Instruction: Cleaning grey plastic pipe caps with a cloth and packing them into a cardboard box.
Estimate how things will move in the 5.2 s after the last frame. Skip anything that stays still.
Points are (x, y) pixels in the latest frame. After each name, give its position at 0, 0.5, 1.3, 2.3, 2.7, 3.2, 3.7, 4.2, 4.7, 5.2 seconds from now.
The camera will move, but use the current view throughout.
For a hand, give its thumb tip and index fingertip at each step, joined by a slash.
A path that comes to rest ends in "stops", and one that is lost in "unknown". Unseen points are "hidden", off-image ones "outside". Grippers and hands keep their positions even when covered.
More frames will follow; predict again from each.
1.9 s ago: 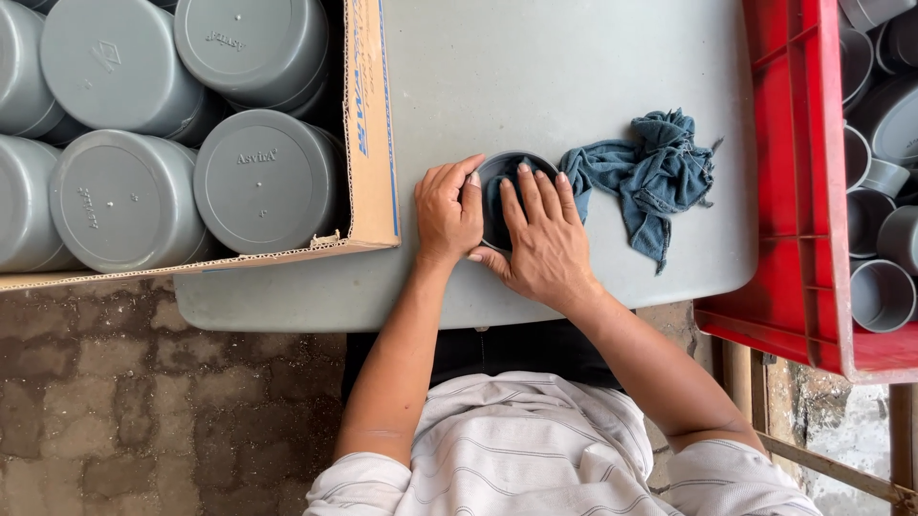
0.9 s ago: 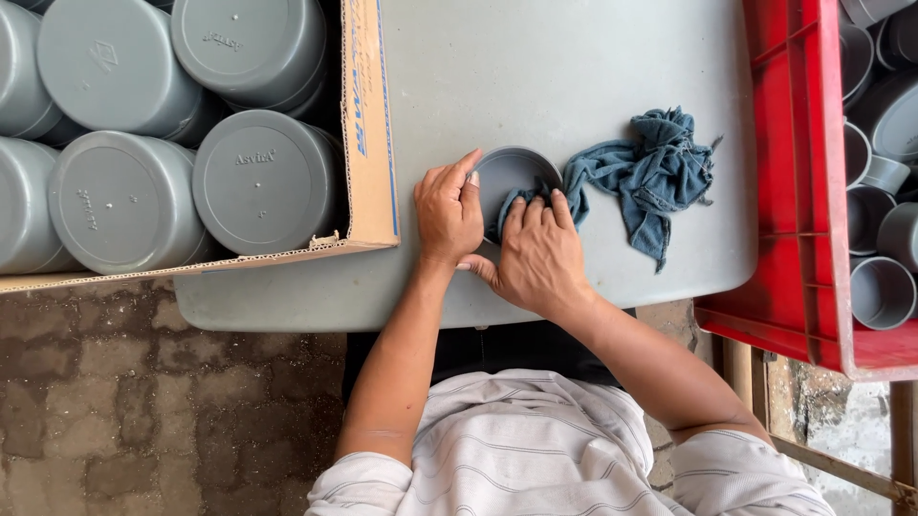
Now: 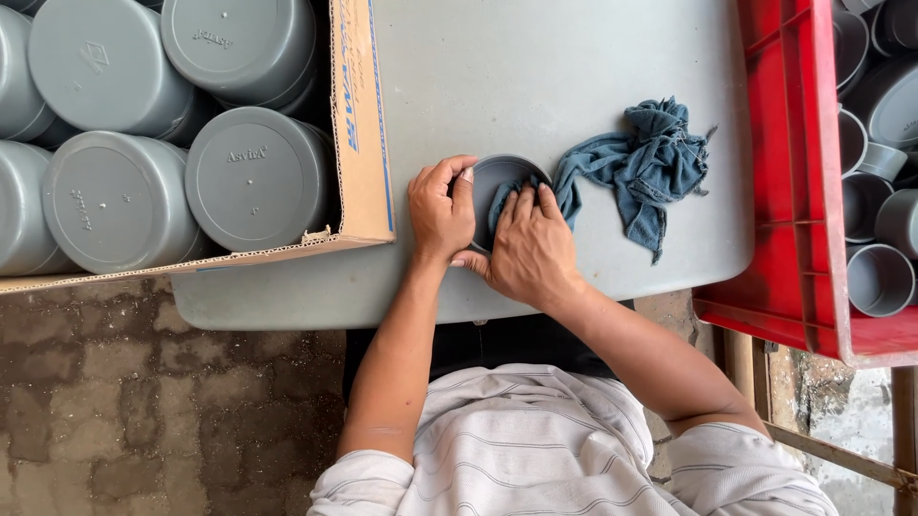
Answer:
grey plastic pipe cap: (508, 201) (507, 199) (514, 192) (513, 191) (506, 195) (492, 170) (482, 165) (508, 185) (547, 164) (408, 58)
blue cloth rag: (634, 168) (632, 169) (633, 165) (629, 162) (626, 163) (627, 167) (575, 8) stops
left hand: (468, 171)/(476, 162) (475, 178)/(476, 165) (469, 177)/(473, 168) (473, 179)/(473, 172) (472, 180)/(479, 155) (443, 171)/(448, 149) (450, 187)/(452, 166) (516, 227)/(468, 178) (548, 248)/(518, 130) (444, 194)/(326, 9)
right hand: (449, 262)/(510, 197) (453, 253)/(479, 184) (453, 253)/(499, 174) (451, 257)/(492, 174) (447, 257)/(486, 177) (494, 245)/(514, 242) (508, 208)/(535, 139) (530, 229)/(550, 164) (573, 248)/(611, 145) (483, 190)/(507, 38)

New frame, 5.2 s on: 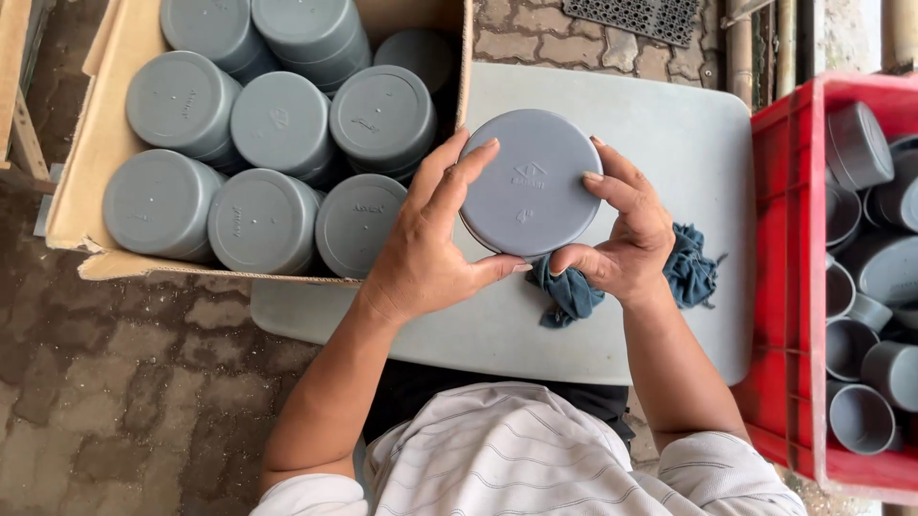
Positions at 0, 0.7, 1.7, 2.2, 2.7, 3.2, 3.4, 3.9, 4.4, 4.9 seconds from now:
grey plastic pipe cap: (529, 182) outside outside (411, 7) (412, 13) (412, 39) (415, 47) stops
left hand: (526, 267)/(490, 148) (402, 6)/outside (395, 33)/outside (399, 52)/outside (400, 28)/outside (404, 50)/(394, 29) (410, 64)/(406, 64) (390, 18)/(391, 22) (459, 22)/(461, 4) (719, 103)/(720, 19)
right hand: (556, 270)/(593, 182) outside (418, 48)/outside (417, 41)/outside (429, 58)/(433, 0) (439, 65)/(430, 29) (431, 74)/(430, 37) (437, 31)/(428, 1) (492, 25)/outside (782, 113)/(815, 83)

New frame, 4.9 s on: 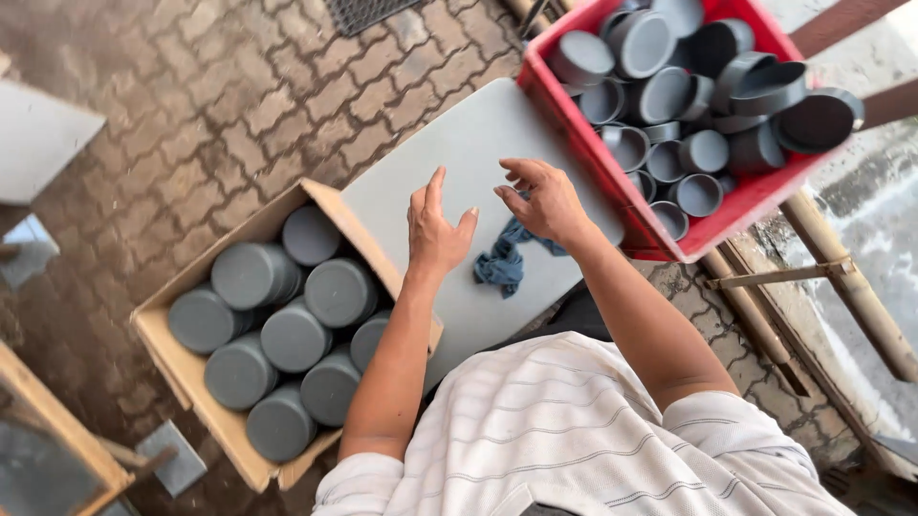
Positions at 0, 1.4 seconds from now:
left hand: (472, 215)/(443, 172) (772, 118)/(763, 98)
right hand: (501, 188)/(503, 164) (800, 110)/(808, 67)

